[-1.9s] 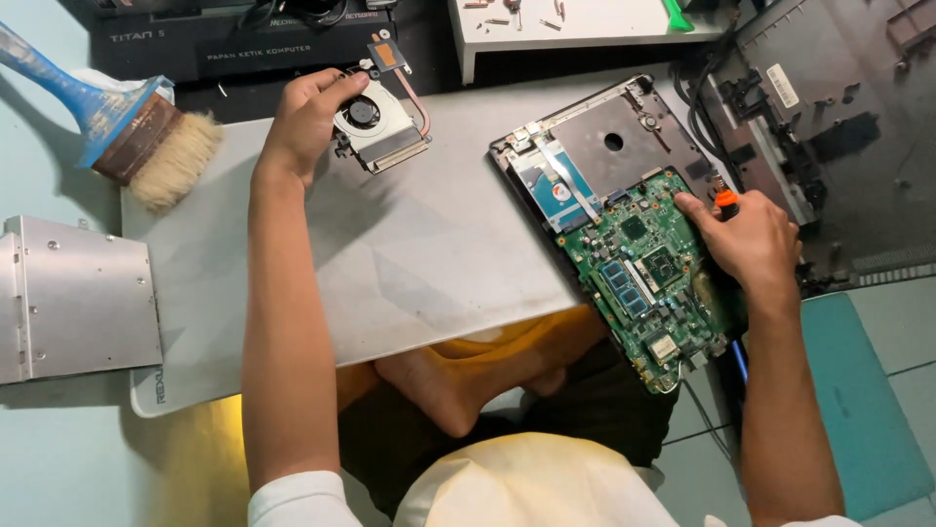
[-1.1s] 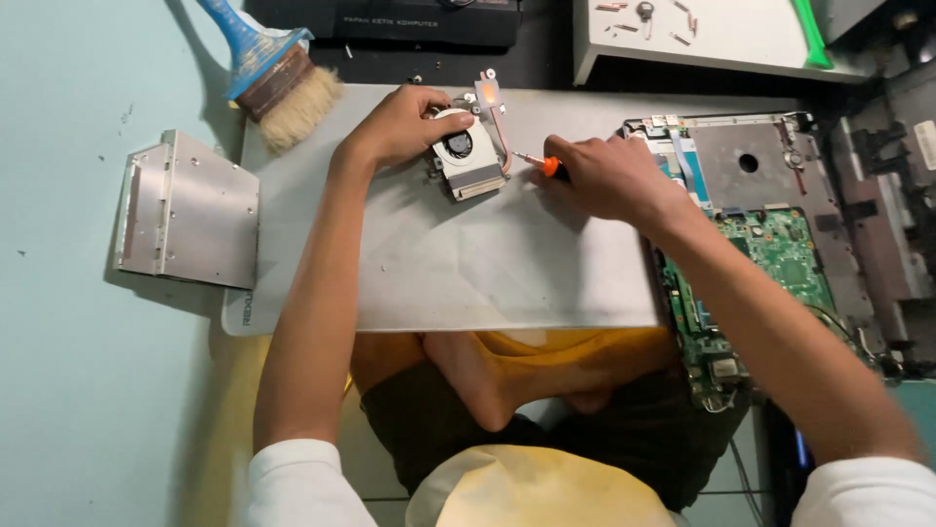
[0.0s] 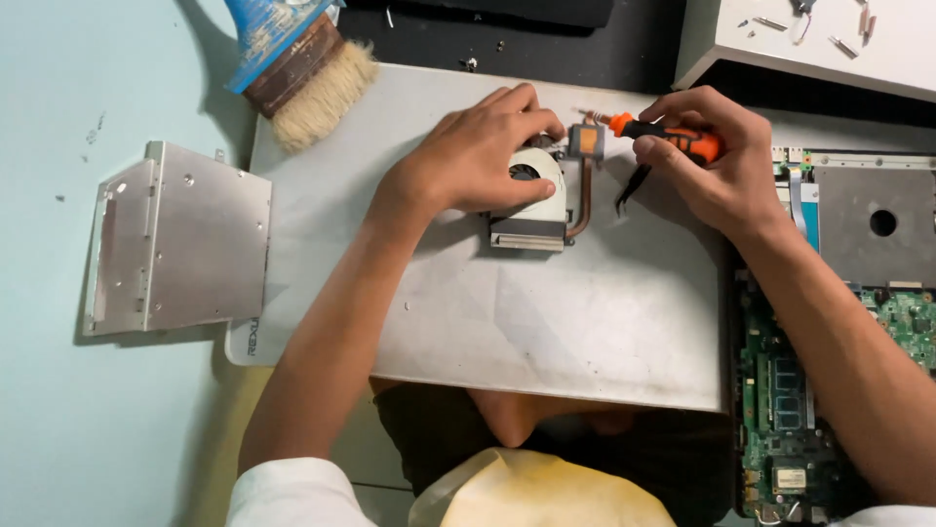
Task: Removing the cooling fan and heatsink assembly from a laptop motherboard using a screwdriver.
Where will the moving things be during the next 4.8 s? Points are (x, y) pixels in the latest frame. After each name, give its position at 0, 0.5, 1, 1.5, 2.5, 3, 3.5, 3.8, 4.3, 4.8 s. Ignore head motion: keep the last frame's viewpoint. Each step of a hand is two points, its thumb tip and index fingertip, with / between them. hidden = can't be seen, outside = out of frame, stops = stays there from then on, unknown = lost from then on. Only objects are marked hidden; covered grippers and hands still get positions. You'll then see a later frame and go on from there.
cooling fan and heatsink assembly: (537, 190) (552, 203) (554, 204) (551, 202) (554, 202) (554, 202) stops
orange and black screwdriver: (658, 133) (675, 157) (674, 156) (643, 148) (617, 150) (617, 147) (615, 134) (622, 145) (621, 134) (623, 131)
left hand: (541, 185)/(554, 135) (568, 205)/(578, 167) (570, 210)/(576, 169) (573, 216)/(574, 168) (570, 210)/(577, 170) (571, 211)/(577, 175) (564, 208)/(573, 171) (553, 215)/(576, 154) (513, 211)/(562, 140) (525, 137)/(548, 131)
right hand: (641, 149)/(650, 120) (662, 152)/(674, 150) (661, 151)/(668, 146) (632, 160)/(644, 135) (621, 136)/(672, 150) (609, 148)/(654, 151) (594, 107)/(587, 94) (599, 123)/(632, 119) (617, 149)/(612, 96) (635, 152)/(612, 94)

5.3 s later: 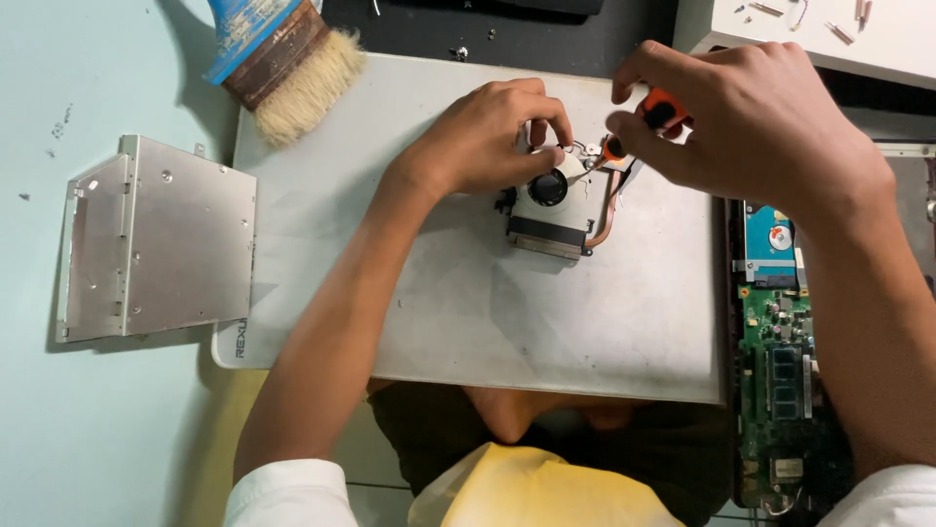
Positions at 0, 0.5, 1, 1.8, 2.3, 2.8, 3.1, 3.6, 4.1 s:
orange and black screwdriver: (633, 130) (623, 121) (639, 118) (634, 99) (618, 120) (585, 156) (580, 163) (538, 163) (540, 166)
left hand: (555, 156)/(558, 148) (553, 135)/(555, 140) (562, 137)/(559, 136) (512, 127)/(513, 120) (521, 149)/(512, 139) (513, 183)/(508, 163) (513, 200)/(506, 163) (509, 198)/(498, 162) (506, 194)/(502, 163)
right hand: (633, 111)/(634, 77) (599, 129)/(636, 83) (639, 111)/(646, 74) (633, 86)/(648, 71) (616, 109)/(630, 92) (582, 146)/(595, 133) (584, 153)/(594, 139) (527, 157)/(599, 171) (545, 149)/(607, 176)

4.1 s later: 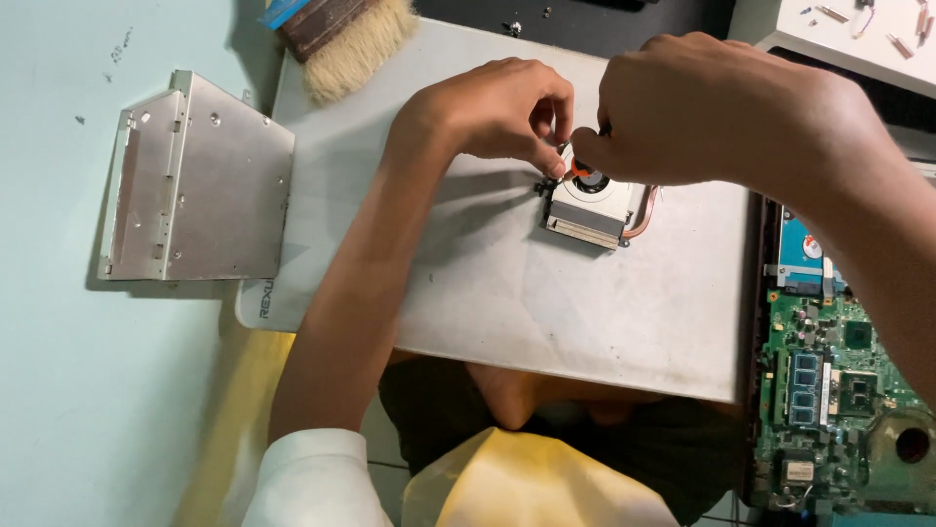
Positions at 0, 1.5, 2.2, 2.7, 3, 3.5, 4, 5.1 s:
orange and black screwdriver: (595, 152) (601, 128) (654, 105) (623, 130) (625, 130) (630, 126) (634, 127) (602, 127)
left hand: (550, 180)/(549, 147) (554, 171)/(555, 139) (547, 123)/(563, 115) (558, 153)/(560, 128) (557, 176)/(560, 139) stops
right hand: (603, 135)/(663, 169) (588, 157)/(612, 93) (669, 105)/(660, 59) (632, 135)/(632, 105) (638, 132)/(633, 104) (643, 129)/(635, 92) (647, 121)/(642, 92) (610, 140)/(618, 96)

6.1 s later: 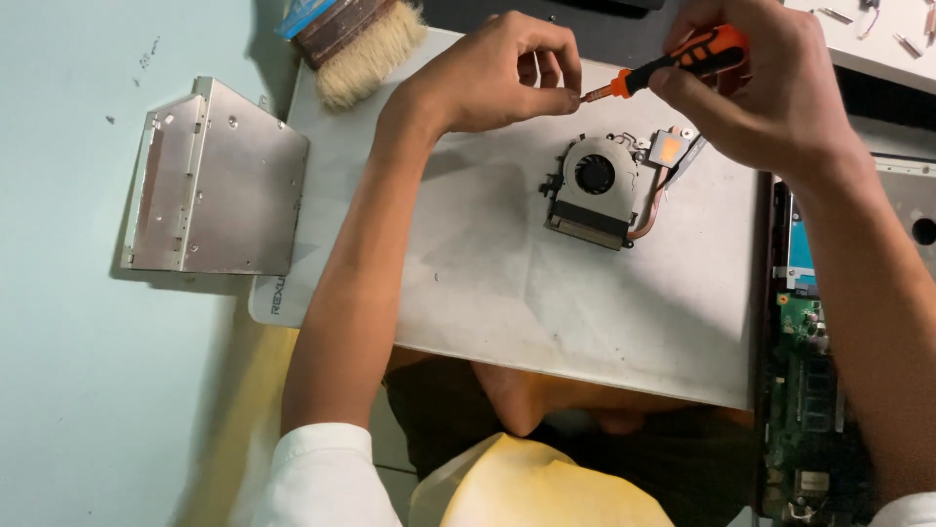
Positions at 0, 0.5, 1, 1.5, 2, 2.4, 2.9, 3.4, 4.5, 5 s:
orange and black screwdriver: (673, 69) (705, 81) (706, 113) (707, 115) (729, 156) (702, 164) (703, 181) (666, 194) (680, 180) (678, 167)
left hand: (572, 112)/(570, 100) (559, 107)/(559, 105) (567, 110)/(567, 101) (569, 216)/(605, 136) (569, 212)/(589, 141) (571, 204)/(587, 143) (570, 200)/(589, 140) (566, 197)/(583, 137) stops
right hand: (657, 83)/(681, 46) (707, 85)/(728, 63) (713, 101)/(729, 92) (710, 102)/(730, 94) (736, 143)/(746, 118) (704, 153)/(722, 137) (696, 176)/(710, 158) (669, 172)/(735, 200) (639, 199)/(693, 143) (654, 198)/(698, 122)

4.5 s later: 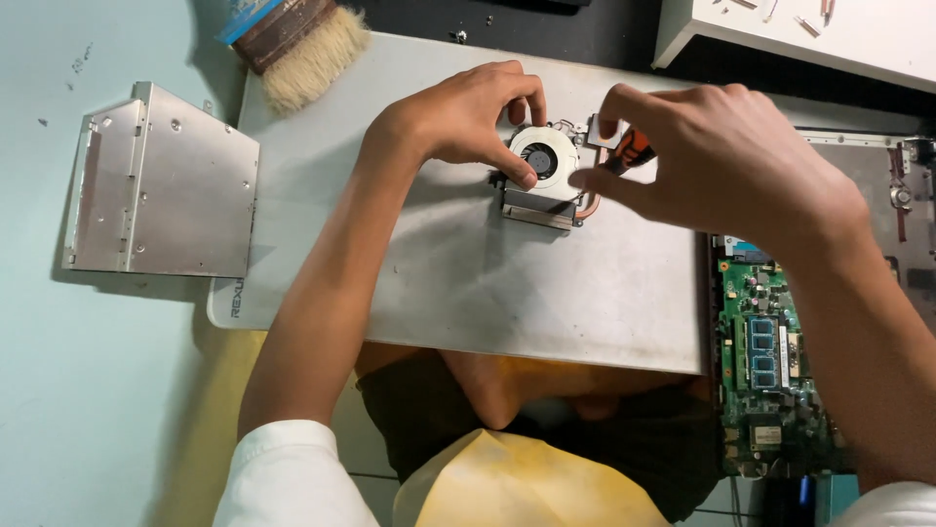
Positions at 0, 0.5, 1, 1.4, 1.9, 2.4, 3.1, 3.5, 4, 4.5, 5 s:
cooling fan and heatsink assembly: (547, 170) (545, 170) (544, 171) (544, 172) (544, 169) (559, 174) (559, 174) (559, 174) (555, 175) (555, 177) (559, 185)
orange and black screwdriver: (617, 161) (615, 150) (615, 155) (617, 154) (671, 102) (632, 87) (631, 87) (632, 98) (623, 107) (619, 118) (618, 116)
left hand: (520, 186)/(529, 130) (517, 190)/(526, 129) (520, 192)/(526, 130) (518, 193)/(524, 132) (518, 188)/(527, 130) (541, 93)/(541, 90) (520, 100)/(515, 92) (509, 99)/(516, 91) (550, 191)/(546, 133) (559, 172)/(547, 132) (553, 169)/(543, 140)
right hand: (581, 181)/(626, 126) (596, 180)/(627, 107) (598, 187)/(612, 116) (636, 177)/(604, 132) (667, 93)/(683, 62) (641, 72)/(648, 74) (635, 77)/(649, 75) (620, 100)/(645, 98) (587, 130)/(611, 94) (602, 143)/(611, 112) (596, 157)/(615, 122)

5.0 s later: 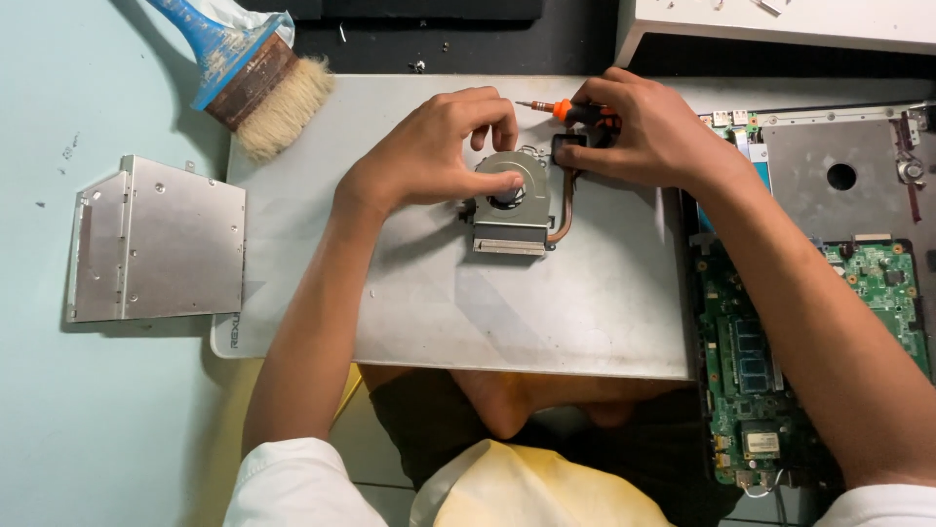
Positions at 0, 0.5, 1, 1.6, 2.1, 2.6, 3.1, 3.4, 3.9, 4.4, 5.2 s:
cooling fan and heatsink assembly: (516, 198) (519, 198) (512, 203) (510, 204) (515, 200) (526, 89) (535, 91) (535, 87) (543, 97) (539, 109) (528, 115)
orange and black screwdriver: (585, 113) (585, 111) (583, 110) (582, 116) (600, 86) (615, 97) (619, 78) (620, 99) (627, 85) (620, 92) (617, 101)
left hand: (511, 181)/(495, 155) (503, 217)/(509, 235) (510, 178)/(513, 161) (505, 170)/(503, 150) (517, 151)/(509, 141) (474, 41)/(461, 27) (473, 48)/(483, 12) (476, 49)/(489, 17) (495, 76)/(499, 17) (514, 92)/(522, 95) (515, 104)/(516, 93)
right hand: (565, 159)/(585, 119) (558, 147)/(580, 110) (558, 146)/(581, 112) (559, 143)/(578, 110) (572, 101)/(592, 92) (560, 139)/(561, 123) (580, 119)/(591, 128) (577, 126)/(588, 129) (585, 133)/(582, 91) (583, 133)/(573, 101) (575, 140)/(558, 93)

